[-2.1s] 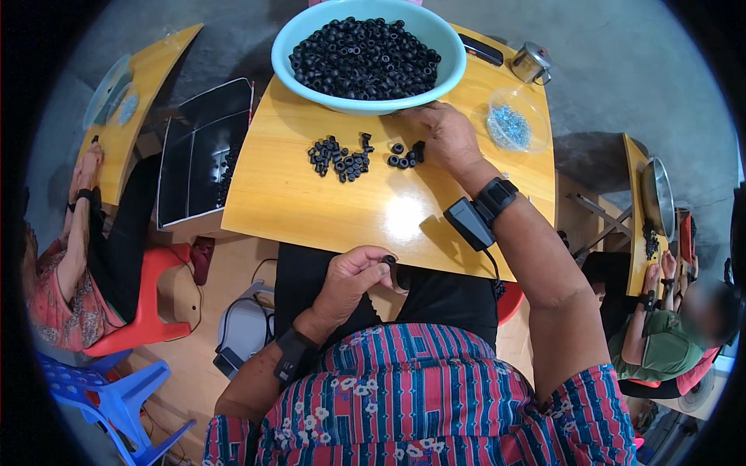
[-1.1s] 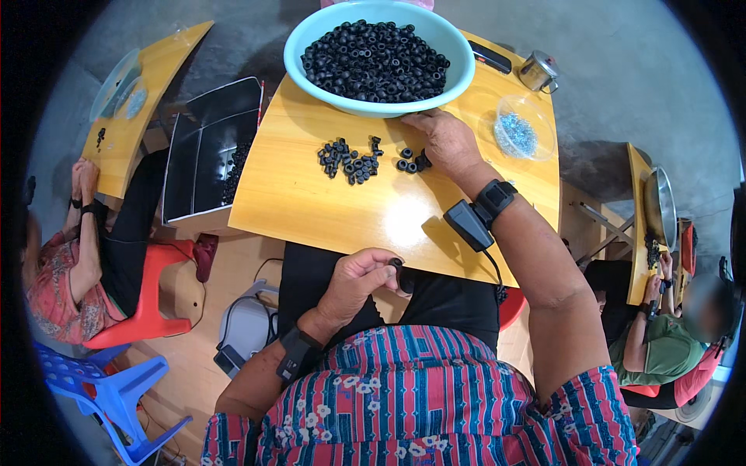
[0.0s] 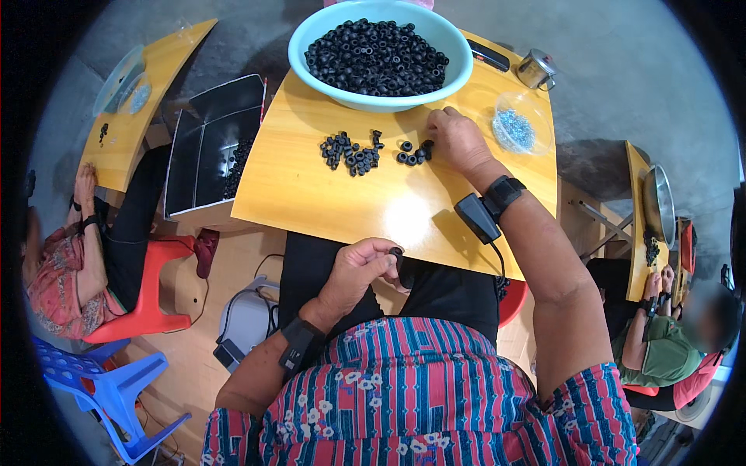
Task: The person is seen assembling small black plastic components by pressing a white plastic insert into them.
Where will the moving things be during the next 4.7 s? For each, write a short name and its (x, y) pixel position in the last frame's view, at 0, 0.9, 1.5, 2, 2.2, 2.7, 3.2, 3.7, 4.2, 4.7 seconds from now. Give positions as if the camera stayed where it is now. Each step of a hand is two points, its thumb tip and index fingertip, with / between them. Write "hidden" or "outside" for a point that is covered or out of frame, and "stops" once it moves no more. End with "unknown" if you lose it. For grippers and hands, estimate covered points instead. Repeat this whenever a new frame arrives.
small black plastic insert: hidden hidden hidden hidden hidden hidden (382, 160) (399, 197) hidden hidden
right hand: (436, 134)/(435, 130) (412, 249)/(409, 244) (409, 249)/(406, 241) (413, 247)/(409, 240) (413, 253)/(409, 250) (410, 218)/(401, 210) (391, 163)/(388, 155) (409, 200)/(406, 190) (406, 255)/(406, 242) (405, 244)/(398, 239)

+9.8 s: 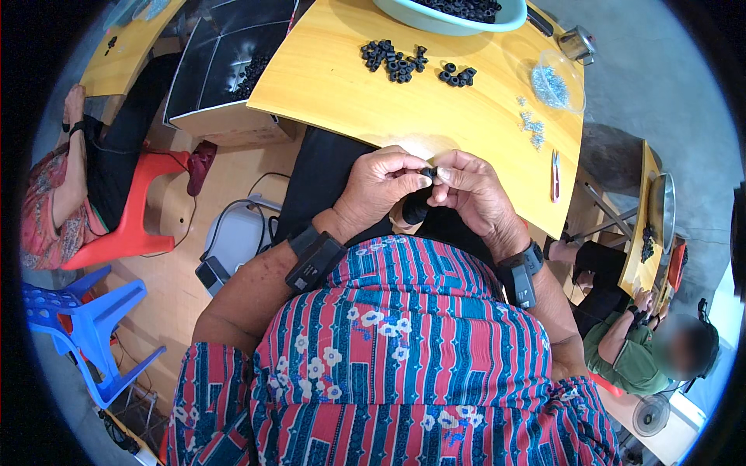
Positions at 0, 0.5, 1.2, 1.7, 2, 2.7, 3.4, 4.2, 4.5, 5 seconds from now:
left hand: (422, 181)/(427, 172) (423, 183)/(428, 171) (420, 182)/(426, 170) (428, 193)/(431, 150) (433, 195)/(435, 153) (432, 190)/(438, 157) (430, 189)/(435, 159) (434, 190)/(439, 161) (433, 187)/(436, 158) (425, 179)/(434, 160)
right hand: (443, 168)/(431, 166) (444, 169)/(430, 181) (441, 170)/(423, 183) (431, 186)/(427, 170) (431, 189)/(428, 164) (433, 183)/(430, 163) (435, 181)/(431, 163) (432, 185)/(428, 167) (434, 181)/(427, 163) (450, 165)/(429, 177)

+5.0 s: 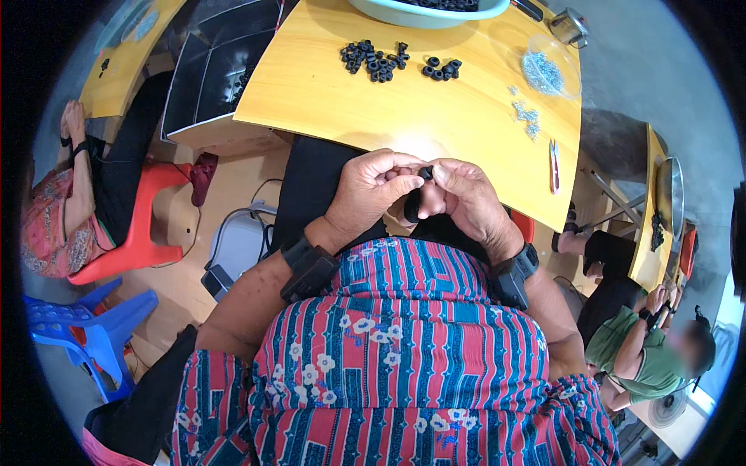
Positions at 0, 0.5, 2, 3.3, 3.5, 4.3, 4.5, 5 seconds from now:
black plastic cap: hidden hidden hidden (453, 78) (452, 78) (429, 158) (414, 165) (408, 175)
left hand: (415, 180)/(423, 160) (412, 175)/(417, 167) (411, 195)/(424, 178) (420, 200)/(433, 184) (418, 198)/(431, 183) (408, 173)/(415, 152) (405, 175)/(412, 153) (399, 179)/(404, 167)
right hand: (439, 165)/(419, 178) (439, 159)/(420, 178) (511, 151)/(510, 141) (464, 87)/(456, 68) (464, 88)/(455, 73) (436, 167)/(430, 155) (421, 174)/(416, 164) (423, 179)/(426, 172)

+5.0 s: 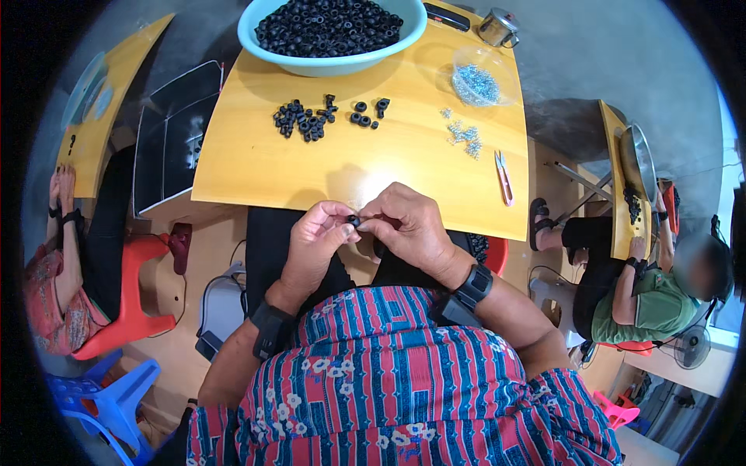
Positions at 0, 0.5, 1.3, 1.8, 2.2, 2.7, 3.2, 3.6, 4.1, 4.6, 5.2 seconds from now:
small black plastic insert: (374, 125) (374, 125) (374, 125) (374, 125) (374, 125) (374, 125) (374, 125) (374, 125) (375, 125) (377, 130) (378, 211)
right hand: (367, 223)/(369, 215) (461, 149)/(462, 141) (448, 155)/(448, 152) (377, 209)/(376, 209) (372, 216)/(366, 211) (372, 219)/(366, 208) (368, 229)/(365, 216) (370, 233)/(364, 219) (389, 138)/(387, 122) (383, 133)/(387, 125) (380, 217)/(377, 209)

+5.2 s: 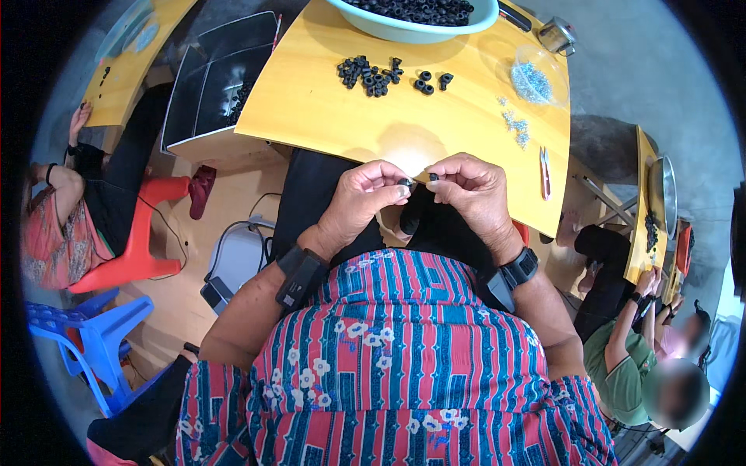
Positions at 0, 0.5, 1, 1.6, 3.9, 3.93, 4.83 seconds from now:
small black plastic insert: (434, 177) (425, 182) (420, 174) (408, 184) (404, 181) stops
right hand: (431, 184)/(430, 176) (425, 187)/(423, 178) (427, 178)/(418, 166) (418, 183)/(410, 177) (413, 181)/(407, 174) (413, 181)/(407, 174) (410, 179)/(398, 175)

